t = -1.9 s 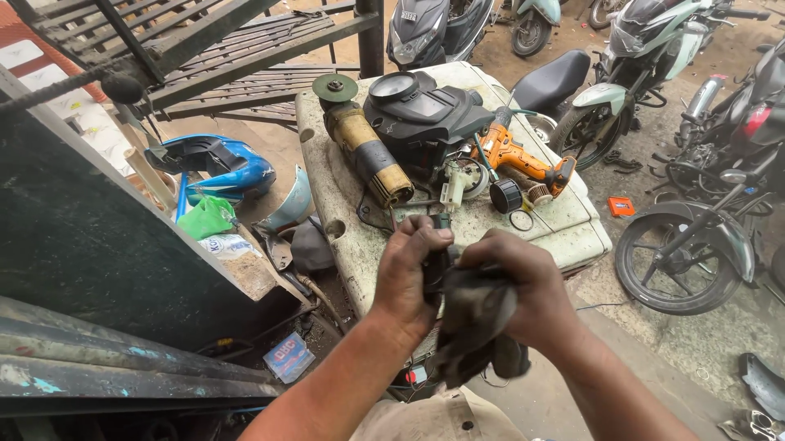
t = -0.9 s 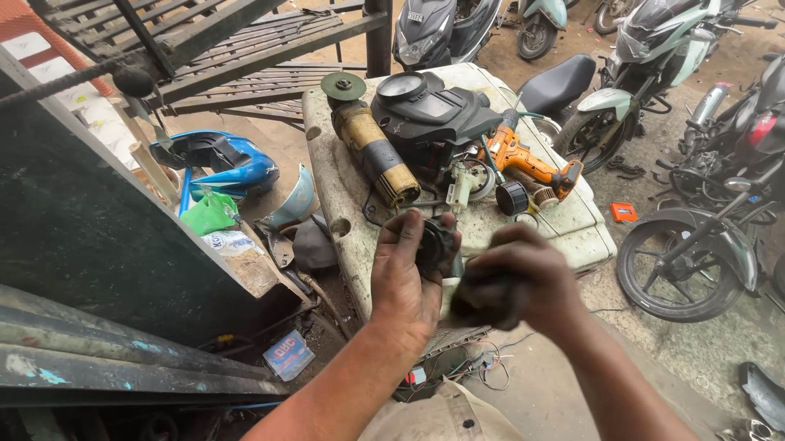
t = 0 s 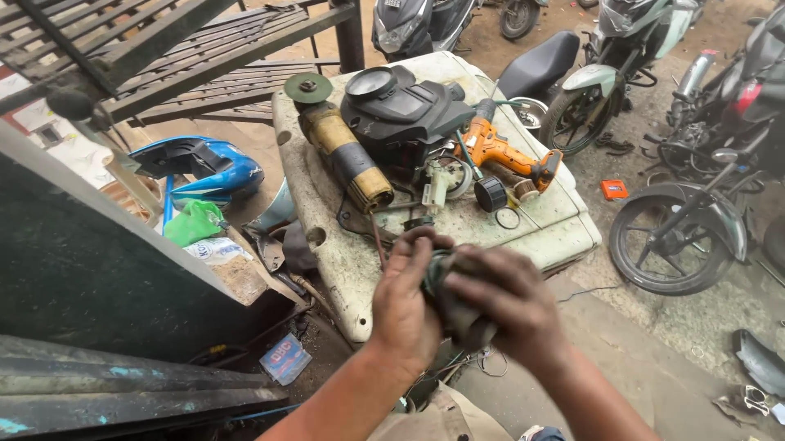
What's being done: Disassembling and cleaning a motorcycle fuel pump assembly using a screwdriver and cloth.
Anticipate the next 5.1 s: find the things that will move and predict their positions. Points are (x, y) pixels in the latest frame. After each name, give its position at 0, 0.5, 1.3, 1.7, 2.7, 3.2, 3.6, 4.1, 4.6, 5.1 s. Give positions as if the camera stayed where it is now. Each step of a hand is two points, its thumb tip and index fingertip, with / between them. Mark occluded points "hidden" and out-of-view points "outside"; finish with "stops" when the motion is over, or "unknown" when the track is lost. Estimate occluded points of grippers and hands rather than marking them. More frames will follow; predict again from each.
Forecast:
round black plastic pump cap: (438, 274) (517, 260) (529, 247) (514, 249) (467, 265) (470, 271) (503, 268) (539, 281) (545, 272) (545, 266)
dirty dark cloth: (466, 306) (535, 289) (646, 263) (655, 246) (511, 296) (514, 303) (542, 304) (550, 323) stops
yellow-handled screwdriver: (515, 205) (515, 205) (515, 205) (515, 205) (515, 205) (543, 179) (657, 269) (651, 278) (654, 303) (649, 289)
left hand: (418, 243)/(429, 235) (496, 256)/(502, 242) (502, 242)/(525, 202) (484, 232)/(526, 209) (437, 246)/(479, 246) (438, 249)/(483, 250) (469, 239)/(514, 242) (518, 261)/(540, 248) (523, 243)/(550, 242) (521, 239)/(550, 245)
right hand: (458, 307)/(448, 282) (531, 273)/(528, 234) (634, 243)/(648, 215) (685, 206)/(693, 200) (554, 213)/(550, 199) (555, 211)/(551, 207) (592, 278)/(589, 265) (589, 299)/(588, 283) (589, 311)/(587, 296) (595, 296)/(595, 283)

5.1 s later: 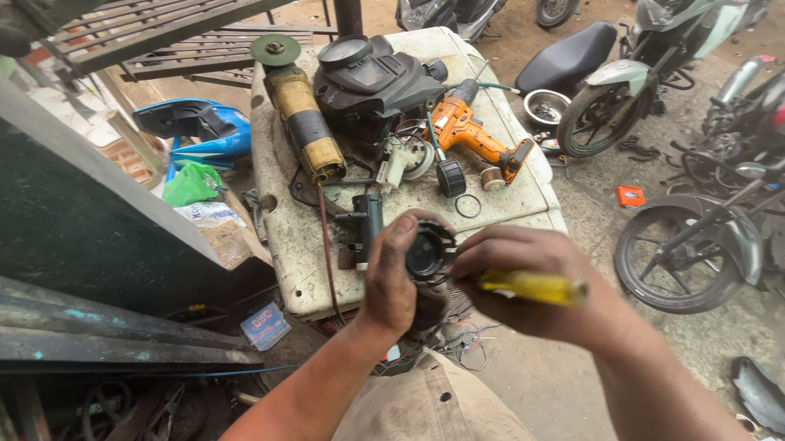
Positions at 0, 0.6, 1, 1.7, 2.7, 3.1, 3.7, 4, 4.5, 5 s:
round black plastic pump cap: (428, 252) (408, 255) (418, 252) (431, 256) (427, 267) (438, 262) (427, 264) (428, 270) (441, 257) (441, 255)
dirty dark cloth: (428, 310) (412, 310) (426, 322) (434, 321) (415, 307) (423, 301) (411, 305) (410, 310) (423, 314) (427, 315)
yellow-handled screwdriver: (521, 285) (462, 263) (449, 288) (482, 291) (491, 273) (512, 277) (516, 272) (508, 298) (541, 291) (533, 302)
left hand: (401, 221)/(442, 232) (381, 228)/(421, 230) (393, 227)/(429, 232) (410, 224)/(444, 235) (395, 249)/(452, 259) (409, 245)/(459, 255) (402, 248)/(450, 260) (408, 255)/(446, 261) (417, 249)/(460, 250) (417, 239)/(458, 245)
right hand: (466, 287)/(461, 273) (449, 283)/(451, 267) (440, 291)/(442, 277) (442, 294)/(446, 281) (470, 286)/(475, 266) (478, 297)/(479, 277) (478, 290)/(473, 272) (477, 307)/(464, 294) (495, 310)/(491, 292) (489, 314)/(480, 302)

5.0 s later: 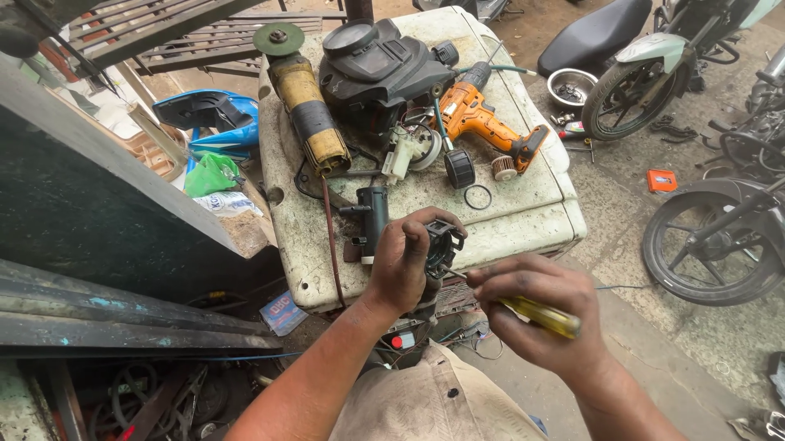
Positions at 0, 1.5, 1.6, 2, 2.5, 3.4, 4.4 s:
round black plastic pump cap: (440, 247) (448, 225) (458, 220) (396, 230) (434, 234) (478, 285) hidden
dirty dark cloth: (424, 309) (522, 288) (481, 275) (489, 222) (461, 302) (653, 253) (612, 268)
yellow-handled screwdriver: (525, 307) (605, 297) (525, 294) (515, 232) (499, 237) hidden hidden
left hand: (412, 232)/(460, 235) (411, 230)/(470, 204) (424, 234)/(479, 208) (347, 211)/(423, 208) (426, 244)/(440, 209) (545, 306)/(517, 270) (511, 347)/(477, 249)
right hand: (489, 308)/(480, 296) (549, 271)/(550, 250) (495, 267)/(506, 239) (516, 246)/(507, 216) (472, 256)/(464, 238) (711, 246)/(707, 192) (707, 265)/(709, 215)

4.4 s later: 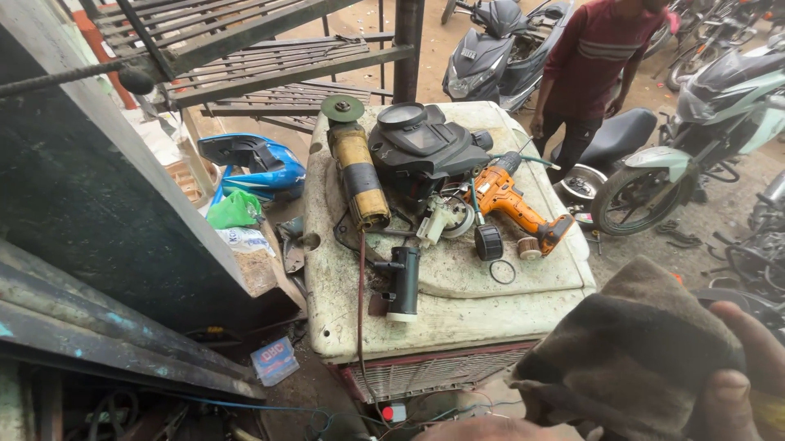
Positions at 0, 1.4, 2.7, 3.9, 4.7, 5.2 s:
round black plastic pump cap: hidden (499, 410) (347, 313) hidden (425, 260) (425, 260)
dirty dark cloth: (632, 355) (596, 333) (507, 215) (516, 224) stops
yellow-handled screwdriver: hidden (706, 391) (545, 226) (547, 309) (518, 298) (459, 260)
black rubber O-ring: (502, 272) (502, 272) (502, 272) (510, 301) (460, 328) (382, 339)
left hand: (561, 413)/(536, 319) (488, 397)/(497, 323) (344, 302)/(360, 286) (445, 262)/(449, 238) (475, 334)/(463, 328) (373, 335)/(387, 338)
right hand: (726, 364)/(726, 317) (650, 356)/(648, 321) (533, 226)/(534, 217) (519, 311)/(518, 310) (498, 306)/(495, 306) (459, 272)/(465, 253)

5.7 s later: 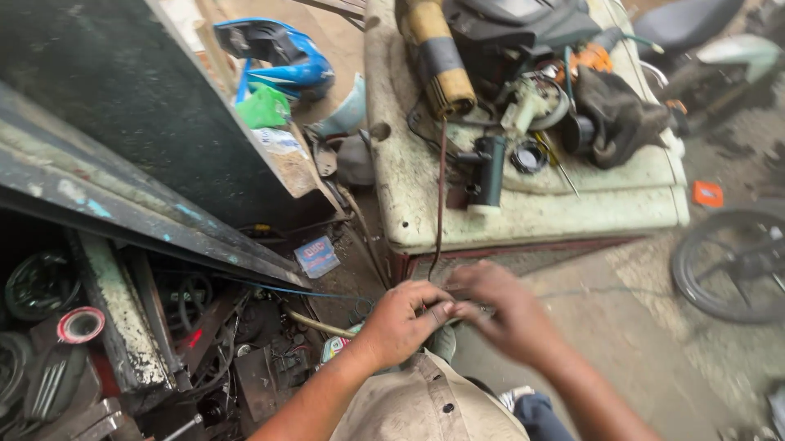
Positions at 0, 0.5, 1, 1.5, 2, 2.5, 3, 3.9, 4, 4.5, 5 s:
black rubber O-ring: (444, 307) (425, 408) outside outside outside hidden hidden hidden hidden (536, 248) (501, 222)
grey oil bottle: (427, 303) (427, 303) (427, 303) (427, 303) (427, 303) (427, 303) (506, 289) (497, 345) (493, 316) (493, 281) (454, 263)
red bottle cap: (419, 302) (419, 302) (419, 302) (419, 302) (419, 302) (419, 302) (501, 280) (510, 310) (501, 274) (564, 263) (542, 233)
left hand: (447, 308)/(450, 307) (428, 407)/(418, 399) outside outside outside (403, 411)/(398, 432) (465, 393)/(448, 403) (515, 375)/(465, 301) (530, 351)/(475, 281) (549, 330)/(528, 245) (516, 303)/(495, 220)
right hand: (455, 310)/(455, 290) (433, 420)/(434, 400) outside outside outside (513, 361)/(502, 349) (504, 305)/(507, 263) (540, 357)/(521, 292) (545, 327)/(529, 255) (596, 291)/(575, 244) (596, 273)/(583, 236)

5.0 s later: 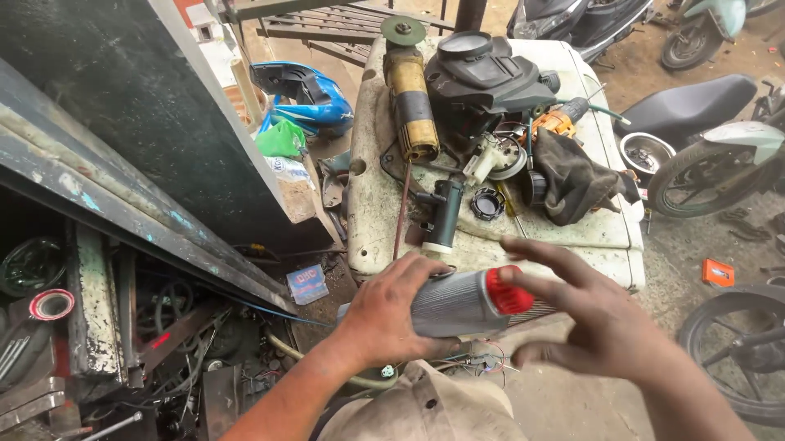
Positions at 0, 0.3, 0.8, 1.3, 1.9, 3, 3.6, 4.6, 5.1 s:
black rubber O-ring: (442, 272) (446, 275) (448, 276) (445, 271) (442, 253) (425, 210) (431, 205) (452, 198) (436, 216)
grey oil bottle: (429, 309) (428, 310) (432, 307) (430, 301) (435, 290) (353, 228) (365, 224) (382, 204) (421, 256)
red bottle cap: (509, 290) (510, 299) (515, 294) (524, 287) (551, 281) (502, 283) (498, 294) (504, 285) (529, 310)
left hand: (455, 349)/(447, 271) (447, 353)/(449, 273) (447, 350)/(451, 273) (442, 347)/(448, 273) (439, 330)/(447, 255) (395, 257)/(437, 212) (404, 267)/(450, 209) (434, 230)/(469, 203) (435, 299)/(444, 215)
right hand: (522, 329)/(506, 292) (525, 334)/(507, 329) (529, 325)/(514, 316) (524, 324)/(521, 311) (543, 326)/(553, 298) (493, 315)/(504, 284) (498, 320)/(501, 282) (502, 308)/(482, 247) (543, 341)/(516, 247)

